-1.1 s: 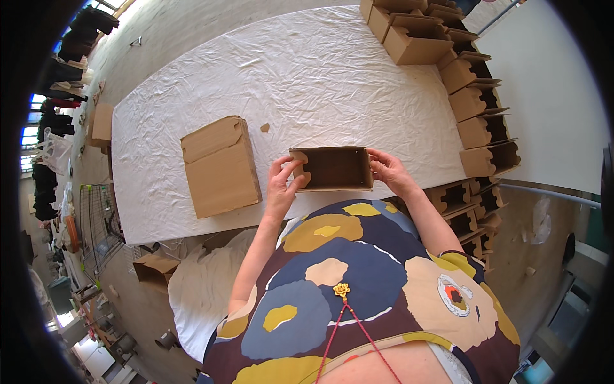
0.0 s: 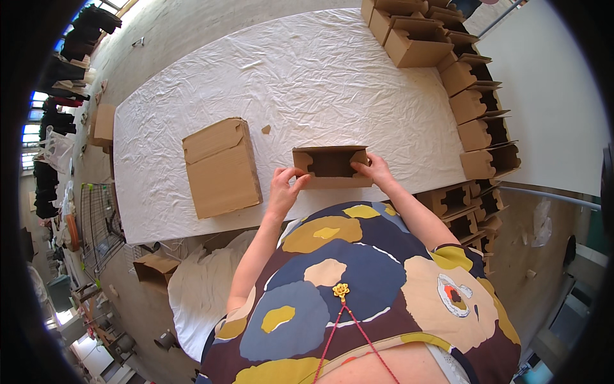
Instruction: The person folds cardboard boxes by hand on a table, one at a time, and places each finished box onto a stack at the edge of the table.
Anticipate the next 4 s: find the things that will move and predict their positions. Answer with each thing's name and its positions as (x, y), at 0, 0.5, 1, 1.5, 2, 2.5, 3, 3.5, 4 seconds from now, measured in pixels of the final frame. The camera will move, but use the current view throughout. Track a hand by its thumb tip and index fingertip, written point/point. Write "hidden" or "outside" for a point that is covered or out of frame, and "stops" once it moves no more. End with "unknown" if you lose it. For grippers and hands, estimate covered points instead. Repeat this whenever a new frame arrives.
brown cardboard box: (332, 167) (331, 169) (333, 171) (330, 169) (329, 168) (330, 175) (369, 149) (387, 136) (432, 74)
left hand: (310, 181)/(303, 173) (308, 173)/(292, 154) (301, 152)/(300, 151) (305, 164)/(290, 145) (301, 162)/(293, 148) (299, 165)/(293, 153) (335, 155)/(325, 143) (364, 151)/(346, 127) (410, 81)/(389, 64)
right hand: (350, 165)/(356, 156) (358, 171)/(358, 153) (357, 173)/(356, 160) (360, 167)/(361, 156) (353, 156)/(358, 145) (364, 175)/(362, 168) (396, 150)/(398, 141) (408, 139)/(408, 135) (450, 86)/(448, 88)

